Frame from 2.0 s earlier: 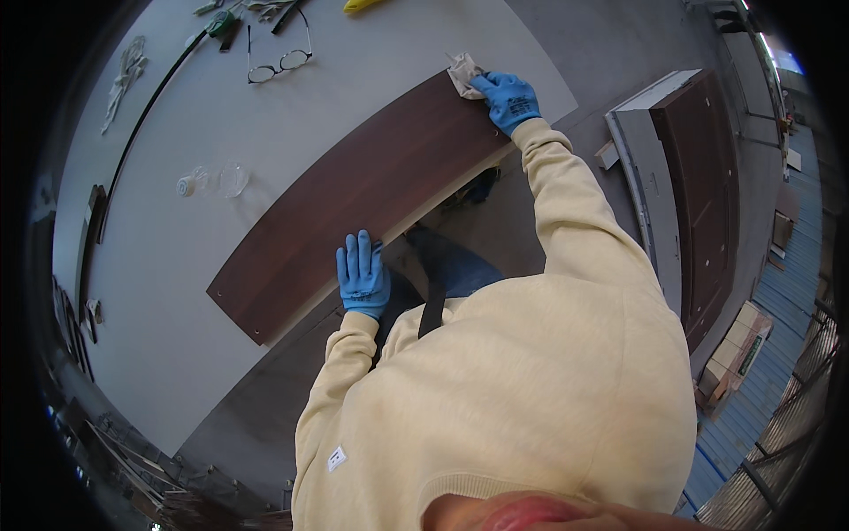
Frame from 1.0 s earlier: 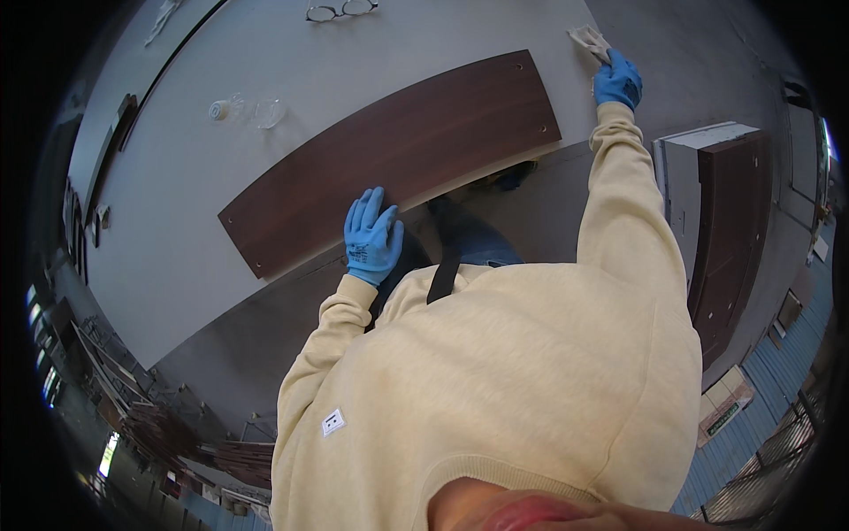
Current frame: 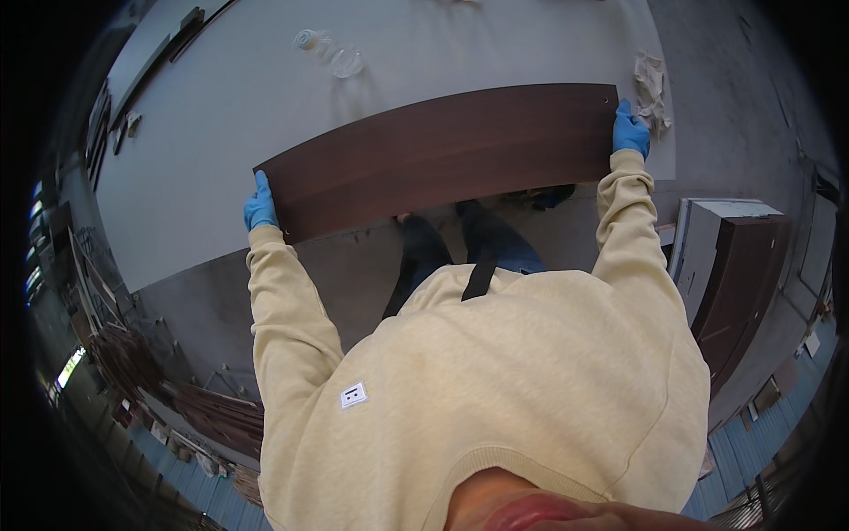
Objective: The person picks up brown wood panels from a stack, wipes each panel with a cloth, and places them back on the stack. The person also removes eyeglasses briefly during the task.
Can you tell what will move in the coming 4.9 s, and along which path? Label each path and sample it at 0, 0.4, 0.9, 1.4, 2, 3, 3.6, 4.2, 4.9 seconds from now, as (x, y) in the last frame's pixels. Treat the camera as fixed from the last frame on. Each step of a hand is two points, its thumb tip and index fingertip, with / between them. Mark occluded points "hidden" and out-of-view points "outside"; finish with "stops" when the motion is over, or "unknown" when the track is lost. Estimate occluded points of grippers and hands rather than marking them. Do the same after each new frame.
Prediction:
long brown wood panel: (438, 146) (454, 116) (463, 113) (453, 96) (435, 95) (464, 156) (488, 158) stops
off-white wiping cloth: (650, 88) (650, 88) (650, 88) (650, 88) (650, 88) (650, 88) (656, 102) (614, 255) (595, 219)
left hand: (260, 170)/(262, 193) (205, 204)/(230, 186) (214, 191)/(238, 178) (223, 154)/(232, 156) (234, 145)/(243, 153) (317, 233)/(332, 241) (442, 145)/(444, 135) (596, 224)/(589, 217) (359, 57)/(304, 56)
right hand: (618, 98)/(618, 118) (693, 106)/(662, 88) (679, 110)/(644, 88) (662, 107)/(653, 91) (340, 275)/(335, 251) (647, 118)/(658, 107) (653, 105)/(642, 95) (628, 246)/(607, 223) (596, 215)/(601, 205)

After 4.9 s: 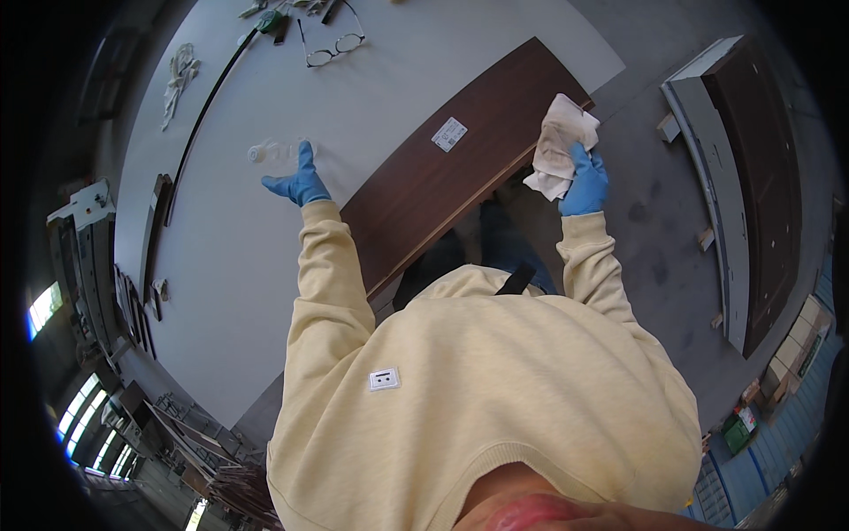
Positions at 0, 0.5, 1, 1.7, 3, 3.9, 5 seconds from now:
off-white wiping cloth: (560, 143) (549, 132) (561, 130) (552, 145) (543, 72) (502, 100) (538, 32)
clear plastic bottle with white cap: (281, 154) (421, 149) (507, 197) (493, 207) (354, 106) stops
left hand: (308, 142)/(267, 167) (425, 151)/(423, 134) (520, 182)/(516, 198) (515, 190)/(501, 207) (395, 159)/(361, 139) (409, 182)/(384, 158) (408, 182)/(384, 157)
right hand: (575, 143)/(575, 132) (554, 129)/(551, 117) (566, 140)/(551, 129) (563, 149)/(543, 141) (533, 104)/(536, 85) (522, 123)/(510, 105) (549, 62)/(538, 44)

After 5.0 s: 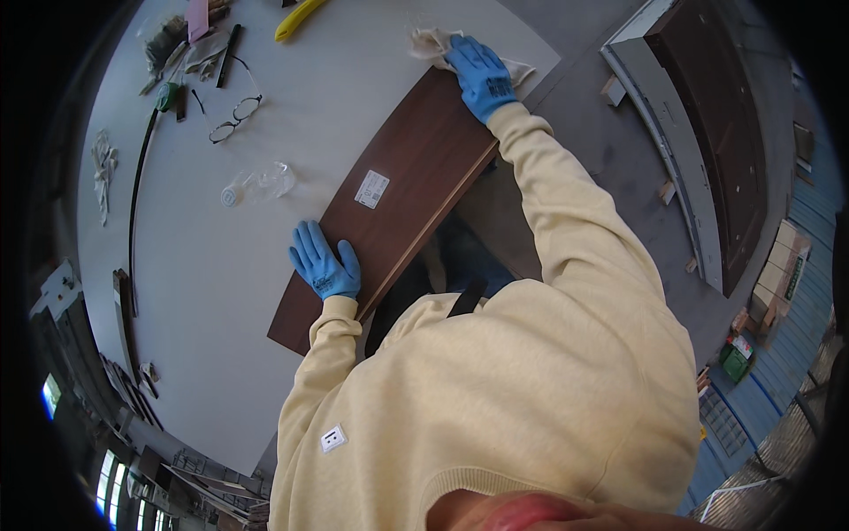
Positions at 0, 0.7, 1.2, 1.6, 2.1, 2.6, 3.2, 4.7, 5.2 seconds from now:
off-white wiping cloth: (448, 50) (413, 115) (351, 160) (335, 235) (411, 171) (495, 81) (435, 155) (579, 68) (513, 53)
left hand: (343, 240)/(313, 220) (341, 241)/(311, 221) (340, 249)/(305, 242) (374, 327)/(352, 312) (370, 324)/(350, 308) (375, 322)/(349, 308) (373, 328)/(346, 312) (411, 262)/(399, 239) (411, 270)/(395, 239)
right hand: (470, 70)/(454, 53) (387, 138)/(369, 112) (347, 182)/(325, 171) (336, 266)/(314, 257) (415, 203)/(398, 188) (494, 112)/(486, 94) (450, 186)/(436, 171) (576, 97)/(572, 73) (520, 71)/(510, 56)

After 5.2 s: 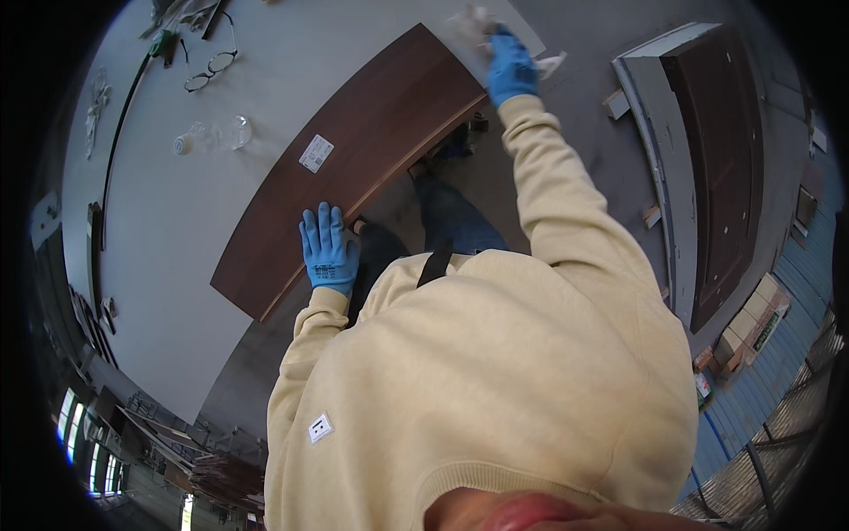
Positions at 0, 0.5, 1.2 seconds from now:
off-white wiping cloth: (491, 36) (290, 195) (240, 321)
left hand: (350, 241)/(335, 208) (405, 203)/(397, 174) (430, 163)/(425, 141)
right hand: (494, 55)/(487, 39) (333, 182)/(305, 193) (246, 316)/(240, 329)

